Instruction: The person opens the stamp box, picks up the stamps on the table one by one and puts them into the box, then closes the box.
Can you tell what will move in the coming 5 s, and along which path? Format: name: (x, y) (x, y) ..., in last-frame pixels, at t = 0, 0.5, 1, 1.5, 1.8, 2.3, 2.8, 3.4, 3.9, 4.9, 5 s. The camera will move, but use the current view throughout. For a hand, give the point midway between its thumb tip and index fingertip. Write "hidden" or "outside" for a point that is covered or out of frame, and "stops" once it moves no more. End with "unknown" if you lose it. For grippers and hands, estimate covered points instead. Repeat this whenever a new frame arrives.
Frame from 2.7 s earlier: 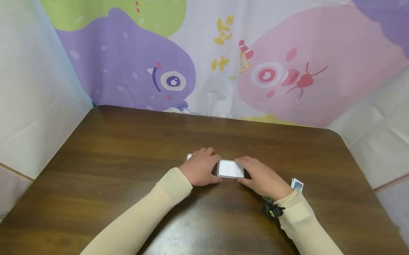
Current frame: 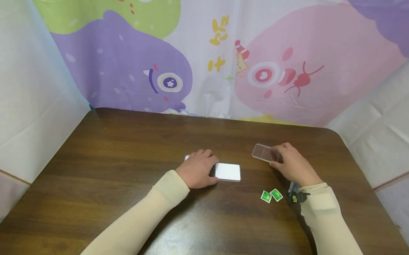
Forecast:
clear box base with white insert: (228, 172) (227, 172) (227, 172) (227, 172) (228, 172) (228, 172) (227, 172) (232, 171) (235, 169) (235, 169) (237, 166)
clear box base with white insert: (187, 158) (187, 158) (187, 158) (187, 158) (187, 158) (187, 158) (187, 158) (196, 166) (195, 165) (196, 168) (198, 168)
clear plastic lid: (187, 157) (187, 157) (187, 157) (187, 157) (187, 157) (187, 157) (187, 157) (196, 165) (195, 165) (196, 167) (198, 168)
left hand: (216, 168) (216, 168) (216, 168) (216, 168) (216, 168) (216, 169) (216, 166) (191, 160) (187, 161) (187, 165) (189, 165)
right hand: (266, 156) (265, 157) (264, 158) (250, 158) (240, 163) (233, 169) (233, 168) (236, 168) (238, 168) (239, 166) (241, 165)

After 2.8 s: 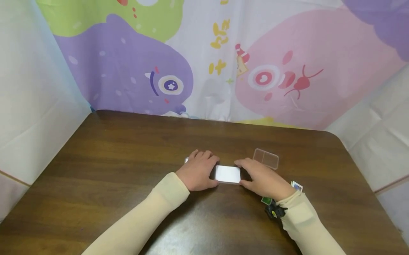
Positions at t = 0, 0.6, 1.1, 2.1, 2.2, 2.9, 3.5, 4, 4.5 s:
clear box base with white insert: (228, 174) (233, 173) (235, 172) (235, 171) (238, 168) (243, 164) stops
clear box base with white insert: (187, 160) (198, 167) (198, 167) (200, 169) (202, 169) (213, 176) (216, 180) stops
clear plastic lid: (187, 159) (198, 166) (198, 167) (200, 168) (202, 168) (213, 175) (216, 179) stops
left hand: (216, 169) (192, 162) (187, 163) (187, 168) (189, 168) (201, 175) (204, 178) (204, 178) unknown
right hand: (233, 171) (237, 171) (238, 170) (239, 169) (241, 168) (223, 173) (221, 176) stops

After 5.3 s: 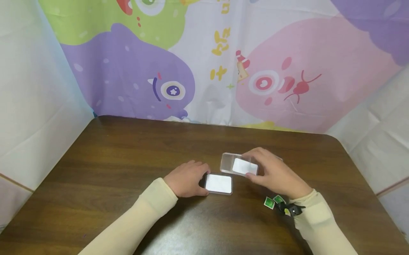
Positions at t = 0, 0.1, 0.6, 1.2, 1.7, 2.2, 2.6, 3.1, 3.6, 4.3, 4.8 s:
clear plastic lid: (236, 164) (251, 154) (288, 151) (288, 156) (279, 151) (274, 149) stops
green postage stamp: (270, 203) (270, 203) (270, 203) (270, 203) (270, 203) (270, 203) (270, 203) (270, 205) (261, 191) (259, 190) (261, 181)
right hand: (241, 164) (254, 157) (286, 153) (287, 165) (277, 161) (273, 158) (266, 171) (263, 193) (257, 188) (257, 188) (252, 180)

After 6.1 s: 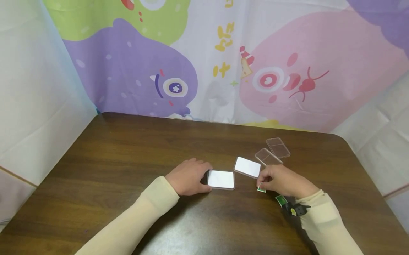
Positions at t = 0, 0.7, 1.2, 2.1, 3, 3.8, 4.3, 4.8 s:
green postage stamp: (262, 188) (262, 187) (261, 176) (218, 175) (214, 177) (214, 177) (212, 176) (210, 175)
right hand: (254, 184) (257, 179) (257, 171) (215, 170) (213, 171) (214, 180) (211, 182) (228, 172)

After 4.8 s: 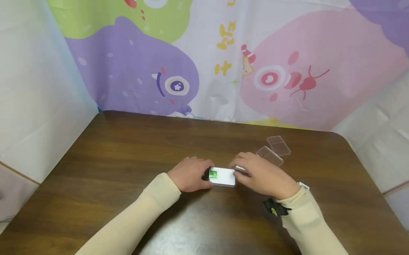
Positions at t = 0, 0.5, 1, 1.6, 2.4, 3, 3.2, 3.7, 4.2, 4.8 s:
green postage stamp: (283, 197) (283, 197) (283, 199) (275, 189) (270, 184) (269, 183) (269, 182) (269, 176) (267, 175) (264, 168)
right hand: (229, 170) (273, 180) (274, 187) (266, 182) (267, 182) (265, 181) (264, 180) (262, 174) (262, 169) (261, 165)

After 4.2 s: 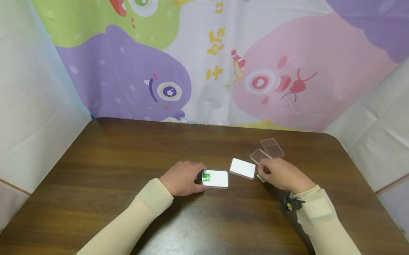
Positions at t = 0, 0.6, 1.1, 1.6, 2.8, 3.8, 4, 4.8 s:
green postage stamp: (261, 178) (258, 171) (258, 169) (232, 172) (221, 179) stops
right hand: (256, 171) (255, 168) (254, 165) (230, 167) (219, 174) (220, 176) (221, 174) (241, 167)

